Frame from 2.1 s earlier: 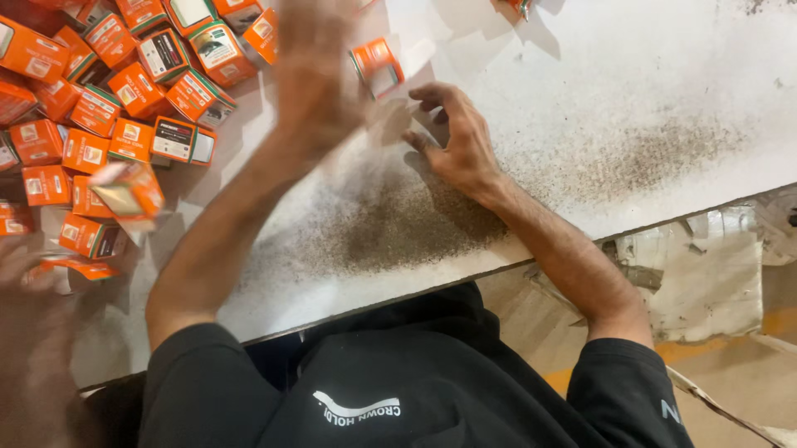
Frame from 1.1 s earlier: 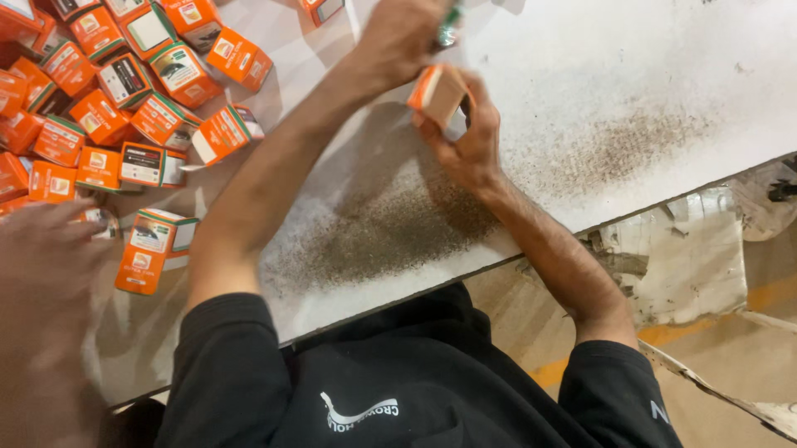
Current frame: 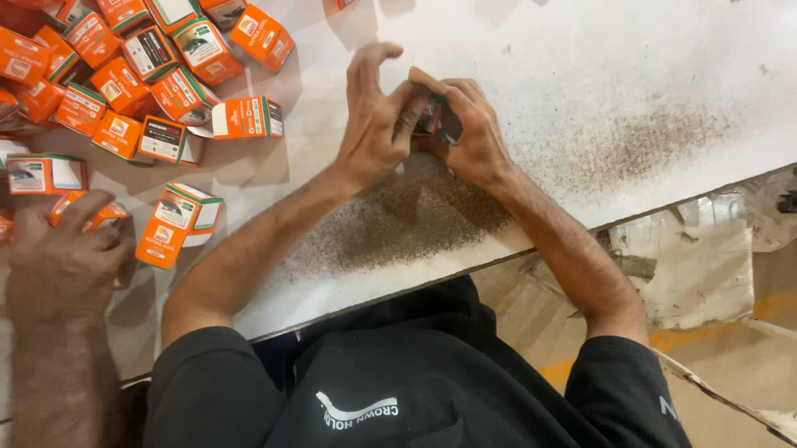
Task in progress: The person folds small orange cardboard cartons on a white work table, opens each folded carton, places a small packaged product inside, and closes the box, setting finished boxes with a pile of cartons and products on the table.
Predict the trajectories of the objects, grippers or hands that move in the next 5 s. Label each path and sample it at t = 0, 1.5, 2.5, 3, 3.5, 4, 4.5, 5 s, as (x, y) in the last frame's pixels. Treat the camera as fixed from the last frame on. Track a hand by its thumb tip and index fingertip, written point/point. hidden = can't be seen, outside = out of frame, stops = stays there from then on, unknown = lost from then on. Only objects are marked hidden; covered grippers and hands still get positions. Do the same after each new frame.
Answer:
small orange cardboard carton: hidden hidden hidden (462, 44) (442, 73) (431, 99) (428, 91) (419, 79)
orange and green product packet: hidden hidden hidden hidden outside (416, 111) (419, 92) (407, 76)
left hand: (422, 103)/(425, 92) (411, 135)/(423, 115) unknown
right hand: (414, 140)/(424, 85) (423, 127)/(456, 97) (425, 91)/(456, 39) (451, 67)/(482, 19) (428, 102)/(446, 59) (420, 116)/(423, 82) (414, 116)/(423, 77) (421, 111)/(429, 70)

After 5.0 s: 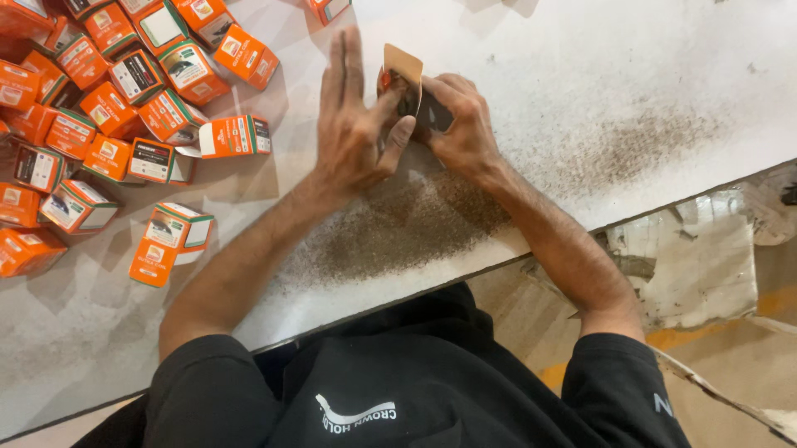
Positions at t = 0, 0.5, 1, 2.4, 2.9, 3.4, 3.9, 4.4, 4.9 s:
small orange cardboard carton: hidden hidden hidden hidden (469, 49) (433, 81) (405, 98) (410, 95) (401, 98)
left hand: (406, 115)/(401, 83) (380, 96)/(379, 80) (405, 94)/(405, 76) unknown
right hand: (410, 123)/(415, 83) (410, 125)/(408, 88) (404, 123)/(412, 98) (403, 106)/(443, 40) (446, 72)/(486, 22) (415, 111)/(433, 69) (409, 127)/(415, 92) (410, 122)/(416, 74) (406, 130)/(405, 82)

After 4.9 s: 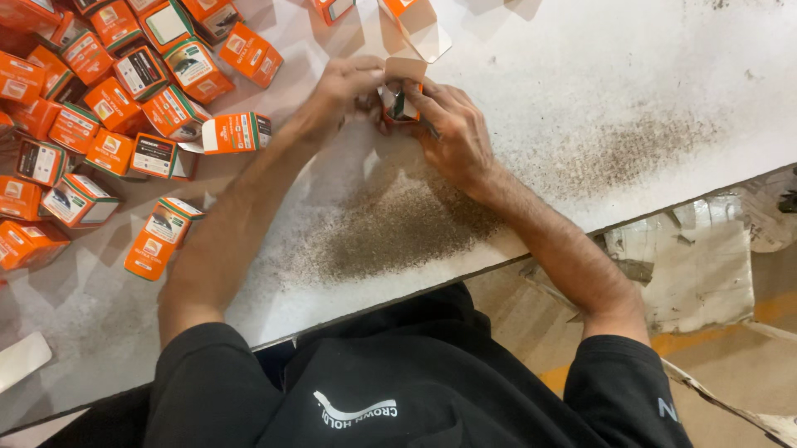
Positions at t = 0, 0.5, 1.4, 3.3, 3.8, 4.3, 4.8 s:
small orange cardboard carton: (406, 10) (406, 10) (406, 10) (427, 84) (416, 95) (408, 93) (407, 97)
orange and green product packet: hidden hidden hidden hidden (408, 124) (404, 96) (403, 104)
left hand: (385, 88)/(404, 84) (405, 119)/(412, 90) (399, 126)/(398, 106) unknown
right hand: (407, 128)/(407, 80) (415, 119)/(425, 96) (413, 121)/(425, 102) (415, 110)/(424, 70) (419, 124)/(414, 85) (416, 118)/(426, 73) (408, 127)/(406, 93)

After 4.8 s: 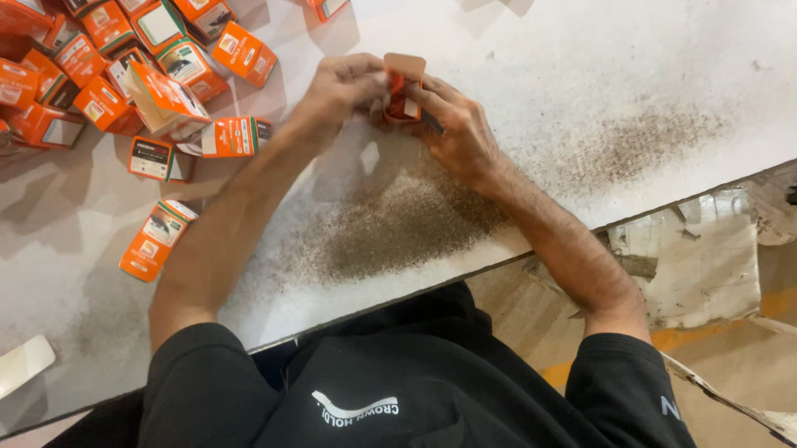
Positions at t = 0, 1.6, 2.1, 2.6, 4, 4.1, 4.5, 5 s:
small orange cardboard carton: hidden outside (465, 28) (422, 76) (390, 97) (390, 99) (396, 104) (406, 107)
orange and green product packet: hidden hidden hidden (400, 2) (385, 105) (386, 108) hidden hidden
left hand: (381, 92)/(395, 81) (452, 9)/outside unknown
right hand: (406, 124)/(403, 90) (469, 52)/(468, 27) (441, 56)/(481, 16) (421, 103)/(427, 52) (409, 129)/(396, 87) (409, 124)/(395, 85) (406, 129)/(403, 110) (402, 131)/(419, 94)

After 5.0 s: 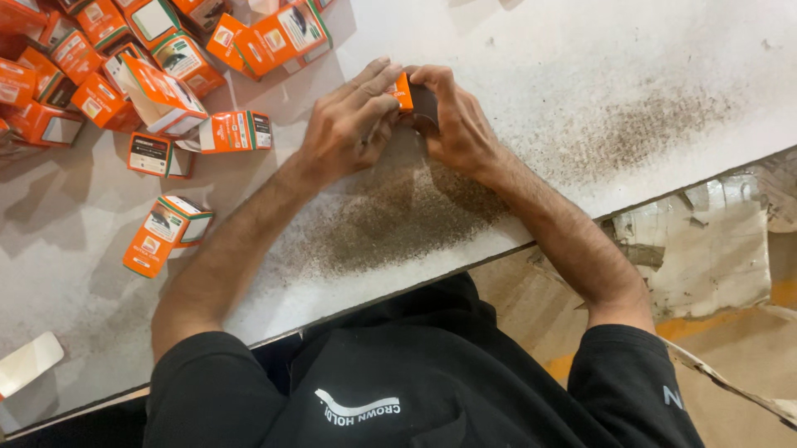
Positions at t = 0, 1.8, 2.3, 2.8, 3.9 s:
small orange cardboard carton: hidden (415, 77) (413, 87) (404, 84) (393, 88)
orange and green product packet: hidden hidden (398, 106) (391, 87) (389, 89)
right hand: (403, 120)/(419, 81) (403, 108)/(419, 60) (403, 111)/(406, 83) (396, 121)/(405, 84) (399, 120)/(400, 76)

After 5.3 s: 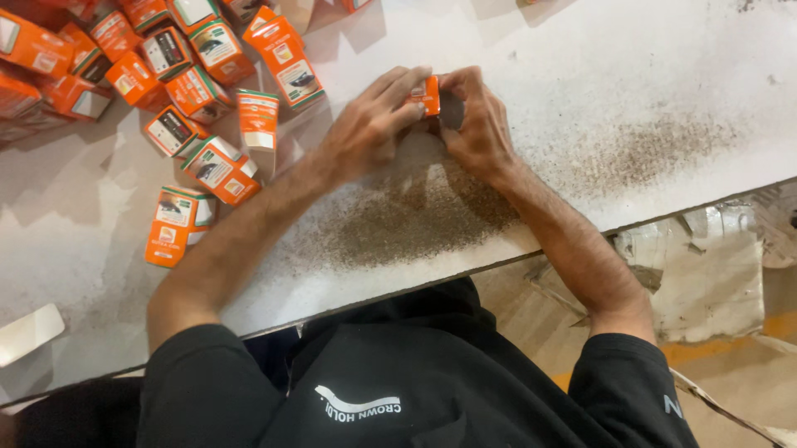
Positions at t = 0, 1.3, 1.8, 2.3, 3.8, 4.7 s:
small orange cardboard carton: hidden hidden (432, 78) (432, 101) (418, 91) (427, 98)
orange and green product packet: hidden hidden hidden (423, 5) (410, 93) hidden
right hand: (433, 113)/(448, 79) (440, 88)/(462, 34) (424, 107)/(451, 44) (425, 121)/(433, 79) (431, 118)/(425, 77) (435, 124)/(450, 100)

